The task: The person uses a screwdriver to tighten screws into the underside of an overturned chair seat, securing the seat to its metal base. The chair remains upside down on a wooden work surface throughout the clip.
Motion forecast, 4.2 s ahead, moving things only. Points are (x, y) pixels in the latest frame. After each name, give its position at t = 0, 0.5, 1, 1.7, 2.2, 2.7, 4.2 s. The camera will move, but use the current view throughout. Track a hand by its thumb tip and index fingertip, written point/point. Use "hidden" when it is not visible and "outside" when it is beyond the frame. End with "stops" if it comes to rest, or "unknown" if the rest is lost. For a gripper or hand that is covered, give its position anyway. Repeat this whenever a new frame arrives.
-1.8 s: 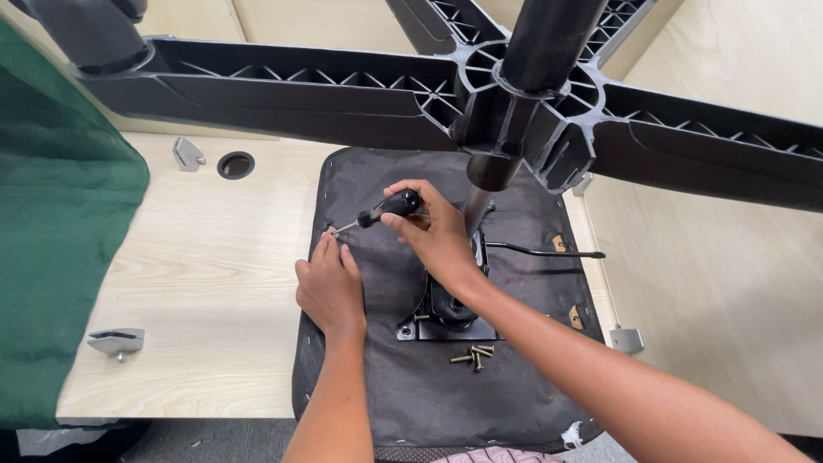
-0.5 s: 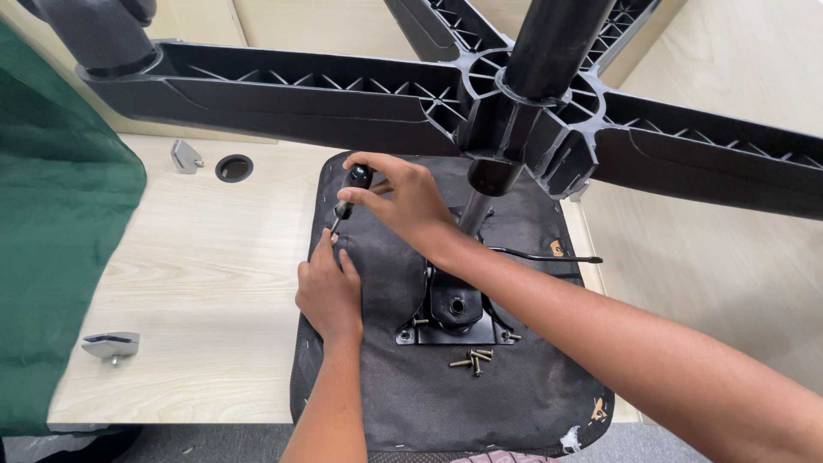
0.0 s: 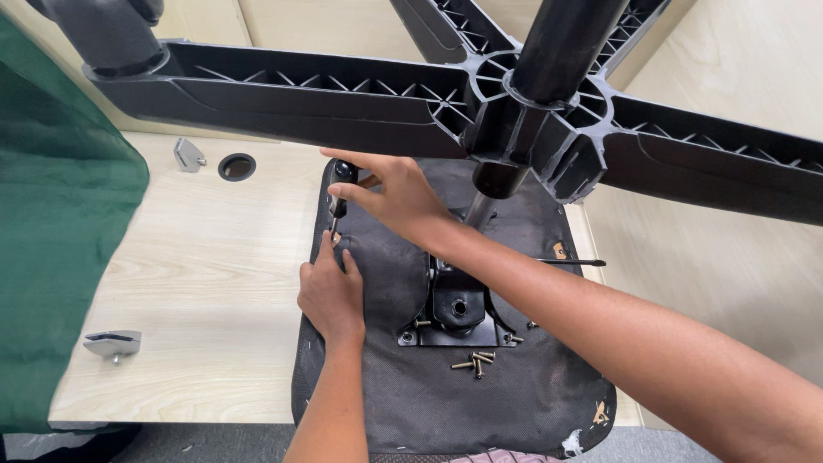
right hand: (331, 196)/(323, 151) (337, 184)/(336, 154) (357, 180)/(366, 151) (344, 169)/(347, 151) (325, 173)/(328, 154) (331, 162)/(334, 156) (325, 170)/(335, 160)

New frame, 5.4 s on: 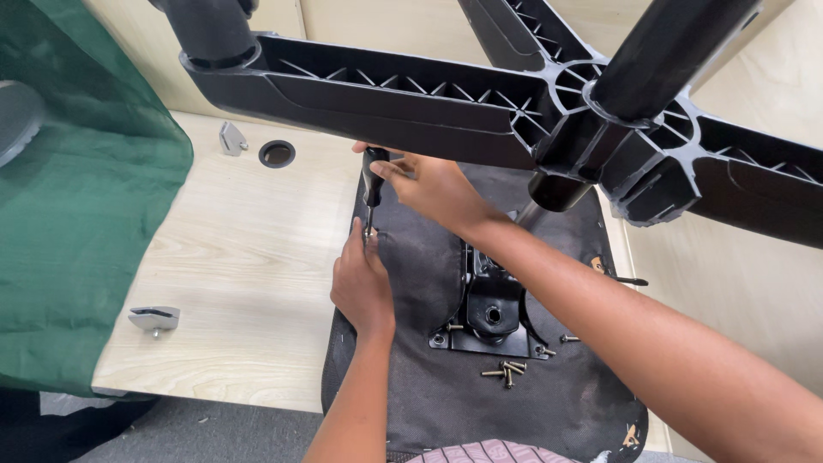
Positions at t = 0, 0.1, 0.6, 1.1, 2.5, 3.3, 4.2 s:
black-handled screwdriver: (373, 189) (372, 191) (367, 196) (366, 192) (382, 188) (384, 192) (392, 189)
left hand: (374, 239)/(357, 227) (373, 231)/(360, 215) (370, 215)/(367, 222) (375, 214)/(365, 222) (398, 256)/(359, 235) stops
right hand: (374, 175)/(360, 150) (363, 168)/(348, 143) (347, 179)/(334, 149) (354, 180)/(353, 157) (390, 166)/(393, 157) (389, 175)/(384, 154) (399, 169)/(399, 147)

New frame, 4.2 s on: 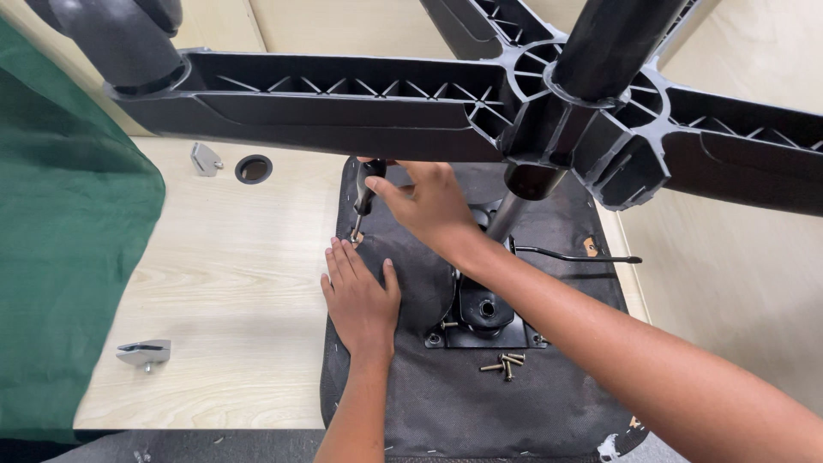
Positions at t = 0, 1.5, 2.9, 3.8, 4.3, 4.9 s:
right hand: (369, 176)/(367, 153) (351, 181)/(365, 175) (355, 177)/(347, 162) (349, 182)/(340, 169) (355, 177)/(345, 157) (359, 189)/(357, 163)

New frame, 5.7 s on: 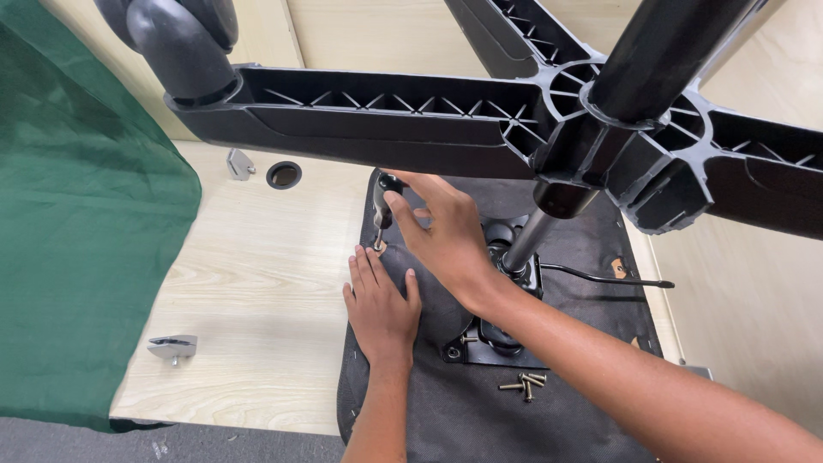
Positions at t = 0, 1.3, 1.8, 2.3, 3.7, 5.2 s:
right hand: (385, 194)/(385, 170) (389, 215)/(389, 189) (405, 206)/(395, 177) (397, 194)/(392, 166) (383, 210)/(386, 180) (391, 189)/(398, 169)

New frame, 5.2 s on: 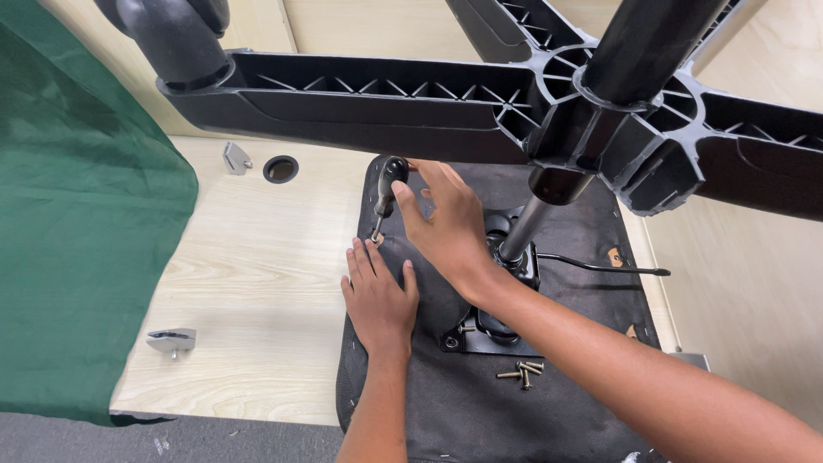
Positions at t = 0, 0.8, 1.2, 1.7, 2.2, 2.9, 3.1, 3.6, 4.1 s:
right hand: (390, 178)/(396, 158) (389, 177)/(395, 153) (391, 182)/(387, 155) (384, 189)/(383, 163) (385, 200)/(387, 172) (387, 186)/(384, 161) (389, 191)/(386, 172) (388, 178)/(394, 153) (379, 194)/(387, 172)

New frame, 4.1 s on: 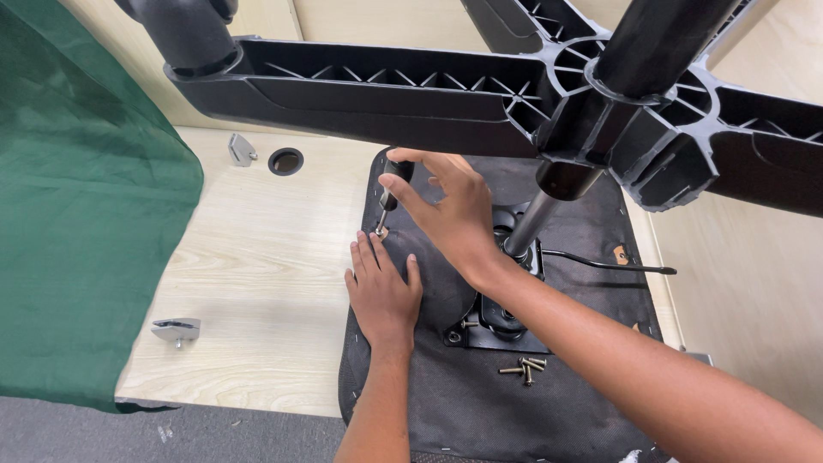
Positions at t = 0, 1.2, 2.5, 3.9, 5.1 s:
right hand: (384, 185)/(392, 163) (389, 176)/(386, 152) (389, 164)/(394, 136) (387, 186)/(397, 158) (389, 175)/(401, 149)

